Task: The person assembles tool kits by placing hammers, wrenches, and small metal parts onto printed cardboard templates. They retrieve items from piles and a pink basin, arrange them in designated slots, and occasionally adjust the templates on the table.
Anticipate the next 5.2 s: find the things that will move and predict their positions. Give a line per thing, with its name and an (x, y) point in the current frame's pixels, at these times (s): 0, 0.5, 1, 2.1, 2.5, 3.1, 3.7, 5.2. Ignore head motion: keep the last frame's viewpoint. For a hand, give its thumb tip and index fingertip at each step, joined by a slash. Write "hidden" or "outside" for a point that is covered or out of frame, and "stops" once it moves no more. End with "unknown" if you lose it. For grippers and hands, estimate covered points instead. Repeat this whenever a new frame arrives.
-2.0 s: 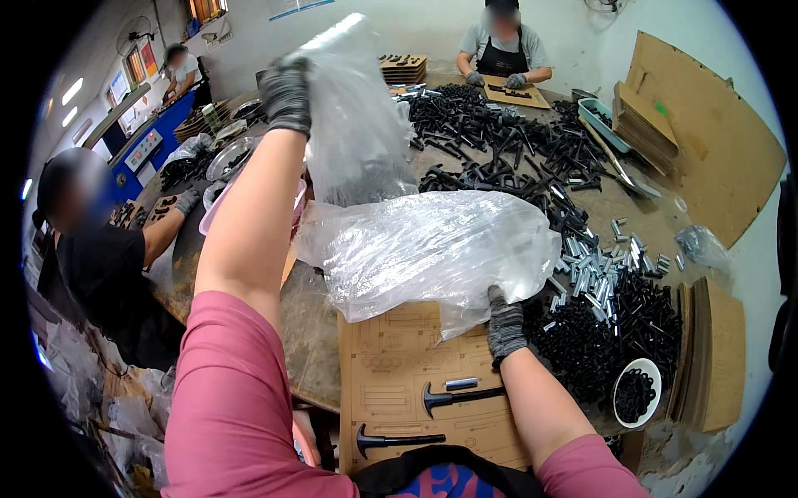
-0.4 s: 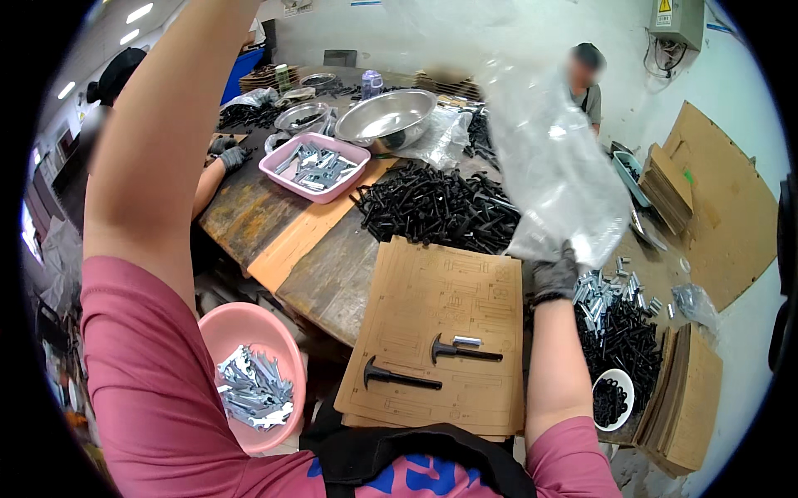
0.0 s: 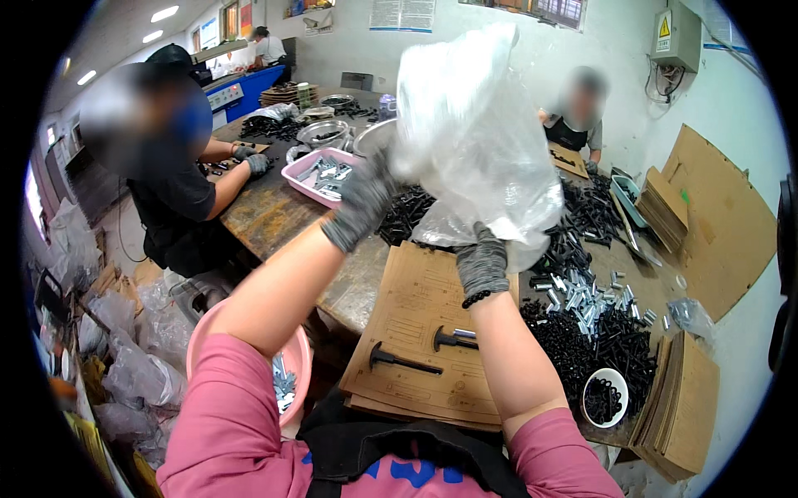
clear plastic bag: (449, 93) (439, 133) (345, 213) (135, 345) (111, 285) hidden hidden hidden
clear plastic bag: (501, 181) (489, 199) (416, 216) (146, 365) (141, 328) hidden hidden hidden
left hand: (433, 177)/(427, 145) (448, 303)/(464, 274) (348, 296)/(348, 228) (107, 337)/(92, 329) (81, 297)/(69, 292) (182, 334)/(174, 318) (423, 354)/(433, 330) (614, 341)/(614, 333)
right hand: (499, 231)/(506, 227) (478, 242)/(485, 232) (377, 312)/(370, 287) (382, 354)/(380, 345) (364, 354)/(363, 343) (432, 378)/(428, 361) (533, 424)/(534, 407) (639, 355)/(640, 352)

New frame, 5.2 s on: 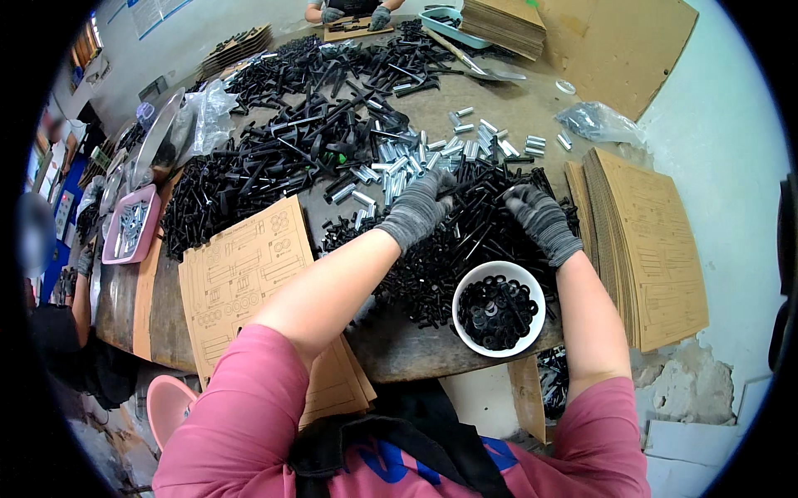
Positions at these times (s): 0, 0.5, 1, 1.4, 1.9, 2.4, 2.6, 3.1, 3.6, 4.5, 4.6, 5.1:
long black bolt: hidden hidden (289, 265) (283, 269) (291, 285) stops
long black bolt: hidden hidden (405, 190) hidden hidden hidden hidden hidden hidden (252, 412) stops
left hand: (454, 205)/(450, 194) (427, 210)/(416, 208) (275, 270)/(273, 260) (287, 271)/(288, 256) (288, 272)/(288, 253) (281, 272)/(279, 253) (291, 291)/(293, 276) (280, 274)/(277, 252) (256, 272)/(250, 244) (238, 301)/(230, 276) (239, 301)/(231, 275) (235, 294)/(231, 269)
right hand: (508, 203)/(509, 196) (548, 168)/(538, 168) (412, 183)/(411, 182) (294, 275)/(303, 260) (330, 272)/(330, 256) (349, 283)/(347, 270) (350, 286)/(348, 272) (354, 289)/(354, 275) (333, 296)/(339, 287) (269, 412)/(266, 404) (268, 412)/(263, 403) (387, 323)/(389, 304)

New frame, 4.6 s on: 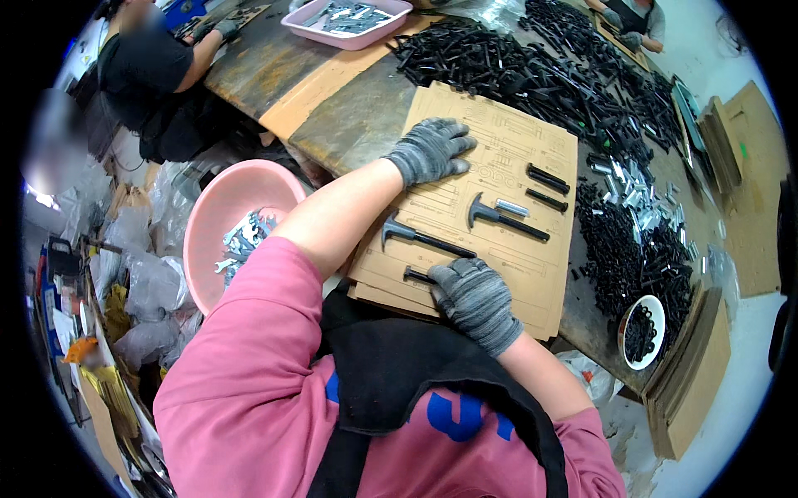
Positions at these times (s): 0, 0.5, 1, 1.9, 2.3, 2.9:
left hand: (462, 165)/(468, 138) (483, 160)/(485, 136) (562, 269)/(564, 263) (482, 160)/(489, 158) (475, 152)/(490, 144) (484, 171)/(490, 154)
right hand: (436, 287)/(439, 275) (577, 282)/(586, 270) (565, 280)/(571, 275) (571, 243)/(574, 235) (513, 165)/(506, 157) (512, 160)/(510, 154)

